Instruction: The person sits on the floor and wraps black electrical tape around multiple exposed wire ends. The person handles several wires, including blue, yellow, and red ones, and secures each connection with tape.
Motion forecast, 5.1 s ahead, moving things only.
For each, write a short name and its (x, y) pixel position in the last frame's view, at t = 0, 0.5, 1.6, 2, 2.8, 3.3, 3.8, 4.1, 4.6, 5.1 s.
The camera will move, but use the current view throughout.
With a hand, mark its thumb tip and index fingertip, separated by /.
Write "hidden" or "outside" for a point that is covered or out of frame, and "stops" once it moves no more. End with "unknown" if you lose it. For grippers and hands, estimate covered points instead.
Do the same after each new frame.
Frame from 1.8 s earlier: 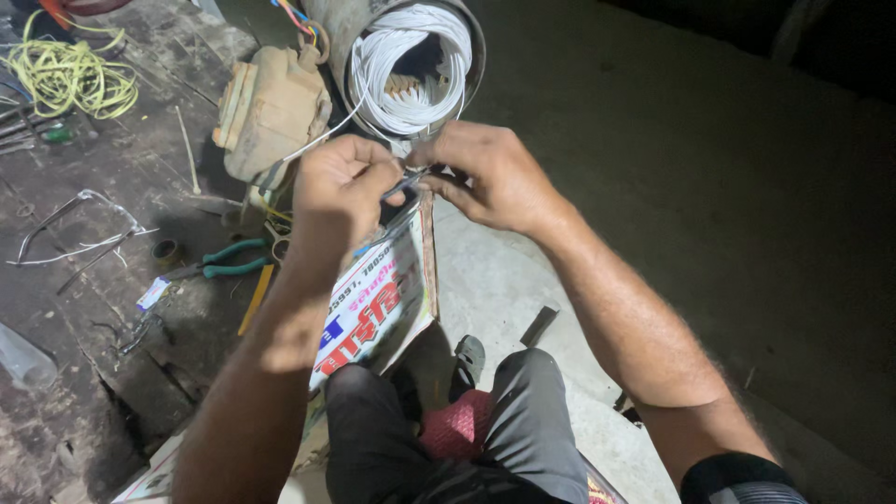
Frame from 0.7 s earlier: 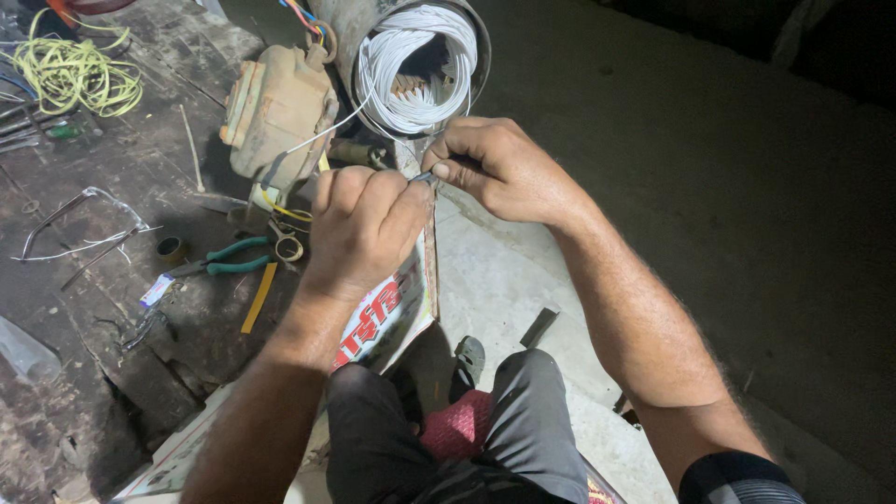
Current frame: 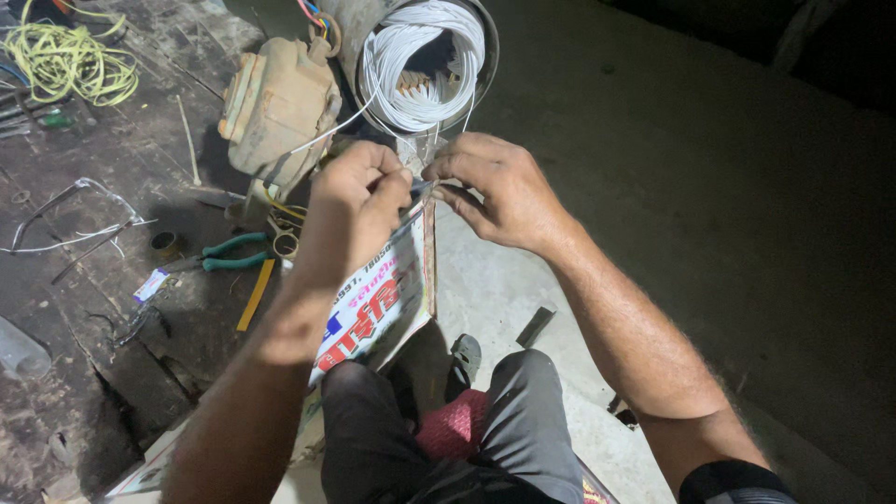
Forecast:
left hand: (405, 177)/(404, 180) (406, 203)/(397, 152) (424, 181)/(412, 163) (425, 201)/(420, 183) (195, 320)/(199, 318) (329, 318)/(306, 300) (324, 339)/(321, 316) (319, 362)/(323, 327) (263, 332)/(277, 319) (357, 399)/(335, 385)
right hand: (440, 193)/(434, 172) (441, 197)/(437, 179) (438, 184)/(436, 174) (443, 184)/(434, 165) (542, 272)/(541, 269) (314, 418)/(331, 348) (298, 406)/(299, 362) (302, 427)/(305, 360) (341, 295)/(343, 283) (334, 223)/(339, 207)

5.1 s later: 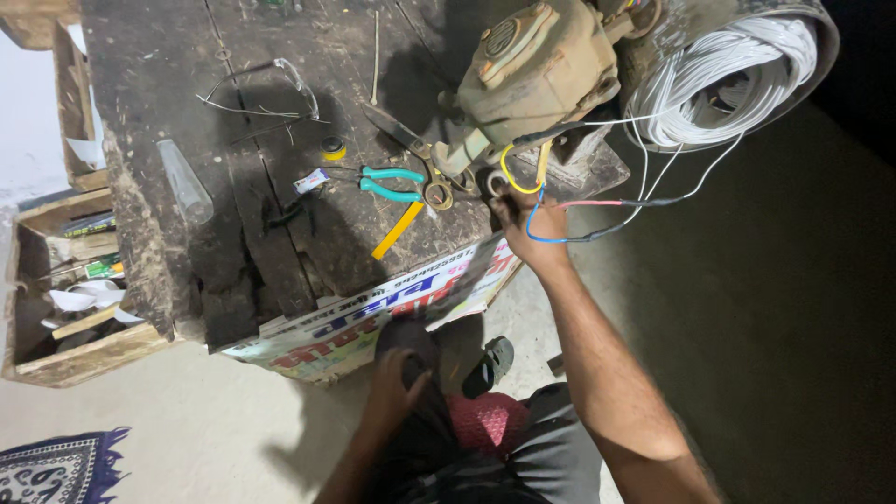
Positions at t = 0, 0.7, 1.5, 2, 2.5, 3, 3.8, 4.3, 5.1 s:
black electrical tape roll: (498, 185) (563, 285) (572, 321) (622, 280) (585, 215) (577, 216) (581, 237) (581, 238) (590, 211)
red wire with taped splice: (622, 203) (622, 203) (622, 203) (622, 203) (592, 198) (590, 199) (578, 211) (592, 205) (589, 205)
left hand: (429, 371)/(412, 349) (453, 383)/(447, 355) (581, 329)/(582, 314) (625, 240)/(646, 179) (606, 221)/(623, 155) (601, 220)/(607, 189) (597, 201)/(605, 193) (615, 209)/(606, 203) (609, 236)/(601, 228)
right hand: (494, 203)/(505, 189) (557, 315)/(564, 298) (578, 353)/(586, 335) (639, 326)/(636, 298) (601, 250)/(593, 231) (593, 255)/(585, 237) (603, 278)/(590, 257) (596, 282)/(593, 256) (622, 183)/(611, 163)

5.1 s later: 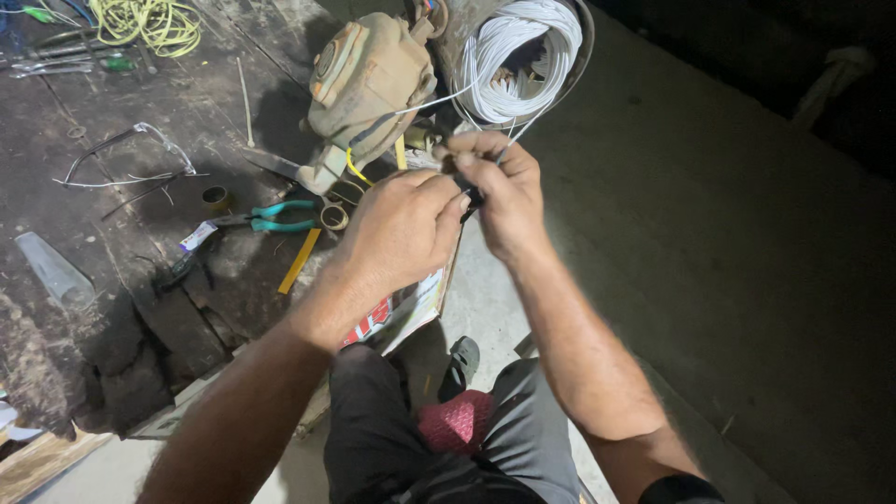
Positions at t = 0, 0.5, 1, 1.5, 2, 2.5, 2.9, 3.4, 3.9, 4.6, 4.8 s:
black electrical tape roll: (470, 189) (490, 217) (446, 151) (481, 207) (495, 212) (454, 151) (477, 204) (495, 209) (474, 163) (495, 203) (496, 203)
red wire with taped splice: (461, 183) (470, 192) (463, 191) (474, 190) (476, 185) (473, 190) (472, 185) (486, 181) (484, 193) (486, 184) (490, 182)
left hand: (459, 204)/(453, 200) (454, 207)/(447, 205) (457, 204)/(441, 211) (472, 199)/(468, 184) (464, 201)/(459, 196) (460, 197)/(445, 211) (464, 195)/(459, 187) (479, 186)/(479, 180) (476, 209)/(458, 221) (481, 194)/(464, 219) (484, 193)/(460, 221)
right hand: (464, 156)/(453, 140) (492, 198)/(480, 203) (460, 172)/(467, 127) (484, 195)/(465, 172) (490, 188)/(478, 201) (473, 168)/(474, 146) (489, 192)/(466, 176) (491, 193)/(481, 193) (491, 187)/(484, 172) (495, 189)/(486, 170) (499, 190)/(487, 172)

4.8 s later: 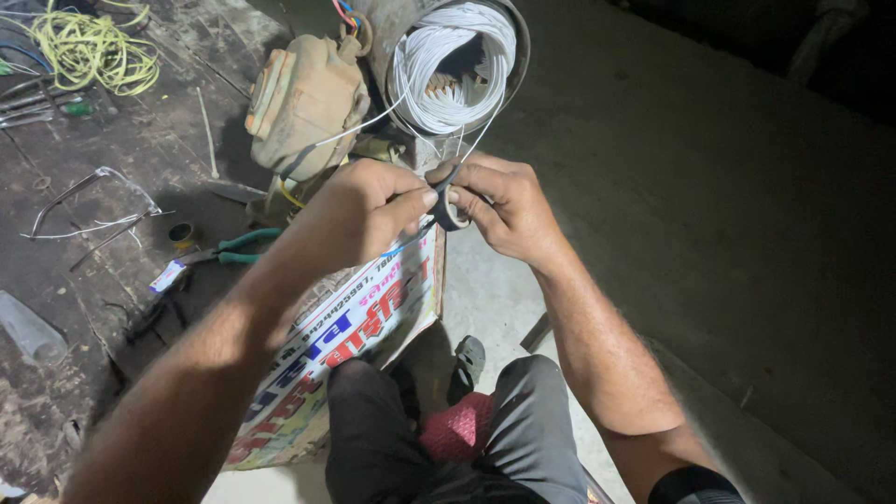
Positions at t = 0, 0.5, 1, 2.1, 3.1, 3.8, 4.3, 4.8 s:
black electrical tape roll: (449, 207) (443, 184) (451, 203) (450, 166) (490, 194) (478, 193) (480, 194) (452, 161)
red wire with taped splice: (437, 188) (438, 201) hidden (457, 199) (462, 182) stops
left hand: (431, 199)/(412, 229) (427, 209)/(414, 219) (437, 208)/(431, 205) (451, 210)/(438, 211) (448, 195)/(440, 195) (453, 193)/(463, 167) (447, 184)/(437, 182) (469, 196)/(450, 204)
right hand: (450, 194)/(435, 177) (486, 216)/(456, 210) (462, 165)/(427, 176) (468, 175)/(464, 182) (487, 172)/(474, 188) (490, 159)/(455, 176) (481, 178)/(459, 176) (475, 144)/(465, 153)

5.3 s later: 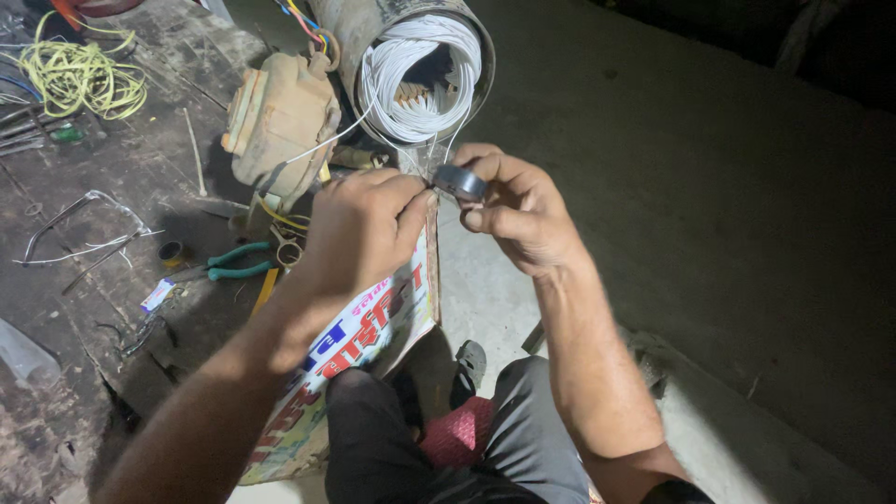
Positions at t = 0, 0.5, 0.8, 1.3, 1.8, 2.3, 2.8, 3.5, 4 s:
black electrical tape roll: (461, 183) (414, 139) (435, 140) (453, 197) (456, 193) (437, 163) (461, 208) (430, 152) (445, 203)
red wire with taped splice: (431, 186) (409, 190) (397, 192) (394, 191) (397, 197) (412, 212) (407, 214) (393, 200) (401, 206)
left hand: (428, 199)/(417, 202) (419, 205)/(407, 185) (434, 206)/(426, 160) (442, 189)/(446, 163) (431, 182)/(423, 140) (432, 212)/(415, 138) (445, 199)/(442, 177) (450, 216)/(398, 145) (435, 198)/(438, 169)
right hand: (471, 224)/(467, 194) (423, 160)/(431, 153) (452, 136)/(449, 152) (460, 167)/(458, 167) (464, 182)/(459, 167) (448, 173)/(466, 171) (461, 180)/(458, 171) (452, 178)/(461, 170) (457, 190)/(455, 180)

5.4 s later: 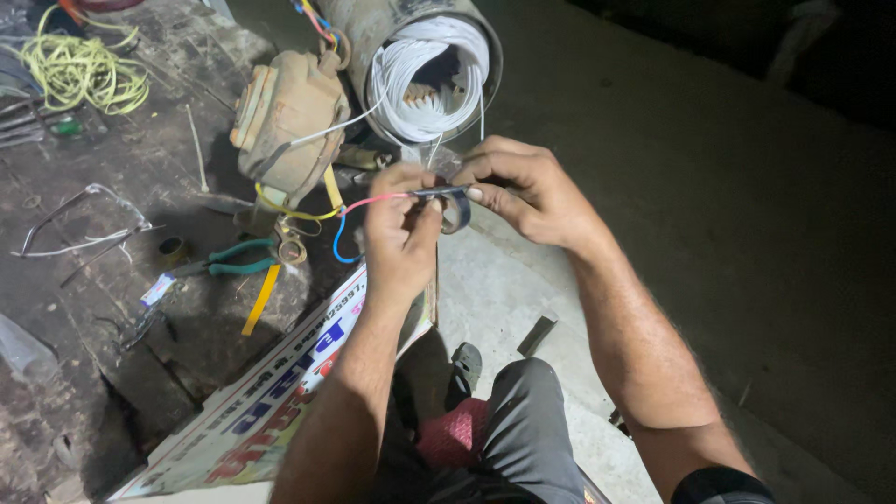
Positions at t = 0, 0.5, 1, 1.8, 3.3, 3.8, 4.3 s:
black electrical tape roll: (452, 211) (434, 208) (444, 170) (435, 203) (441, 175) (430, 238) (424, 183)
red wire with taped splice: (409, 195) (402, 205) (425, 211) (408, 209) (429, 209) (406, 215) (413, 214)
left hand: (436, 206)/(426, 179) (436, 204)/(450, 232) (439, 232)/(452, 160) (429, 200)/(452, 223) (434, 221)/(429, 163) (425, 227)/(437, 238) (428, 257)/(404, 168)
right hand: (464, 193)/(459, 184) (459, 200)/(454, 192) (452, 187)/(470, 185) (453, 214)/(455, 197) (443, 190)/(468, 199) (446, 217)/(438, 211) (424, 205)/(452, 206)

